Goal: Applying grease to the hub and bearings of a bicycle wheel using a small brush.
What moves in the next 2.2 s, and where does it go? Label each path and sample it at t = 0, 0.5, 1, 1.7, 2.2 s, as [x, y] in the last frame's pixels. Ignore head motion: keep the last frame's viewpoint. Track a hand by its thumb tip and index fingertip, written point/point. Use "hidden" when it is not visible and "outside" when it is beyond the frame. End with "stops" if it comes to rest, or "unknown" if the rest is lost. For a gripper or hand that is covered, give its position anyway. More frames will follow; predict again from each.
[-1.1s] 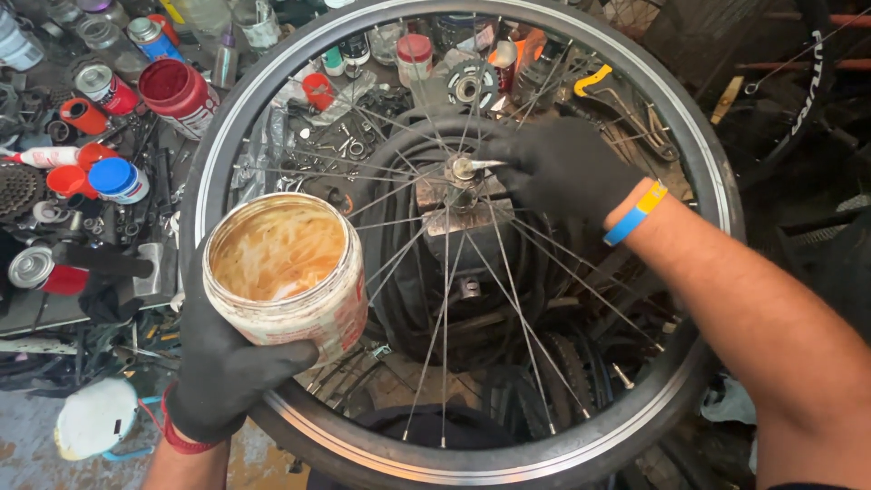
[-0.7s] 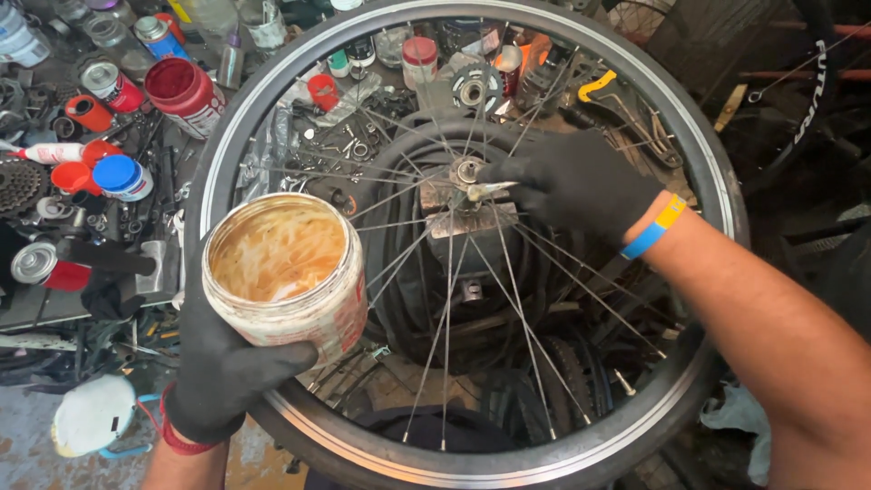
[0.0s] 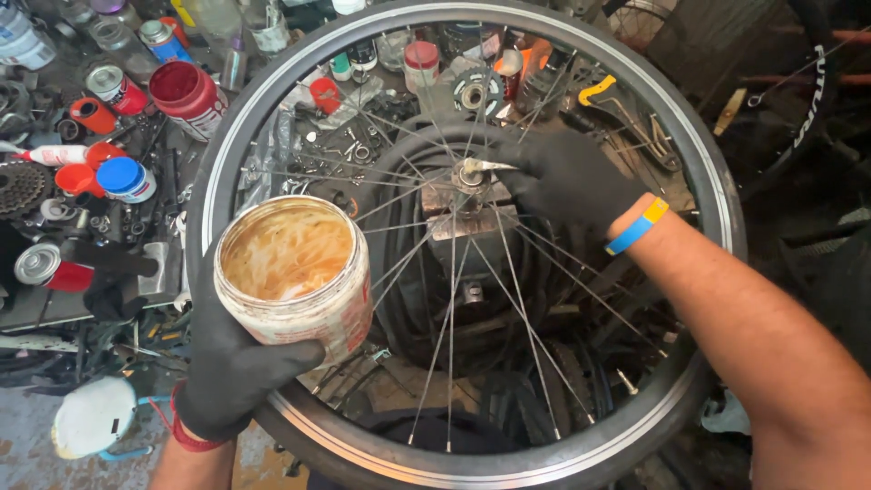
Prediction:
white tub of grease: [294, 279] [292, 278] [345, 264] outside [147, 132]
small grease brush: [493, 166] [498, 176] [462, 202] outside hidden
left hand: [322, 350]/[270, 219] [319, 352]/[275, 212] [369, 348]/[296, 207] [30, 271]/outside [191, 151]/[91, 122]
right hand: [503, 170]/[474, 151] [509, 189]/[479, 174] [463, 235]/[450, 195] unknown

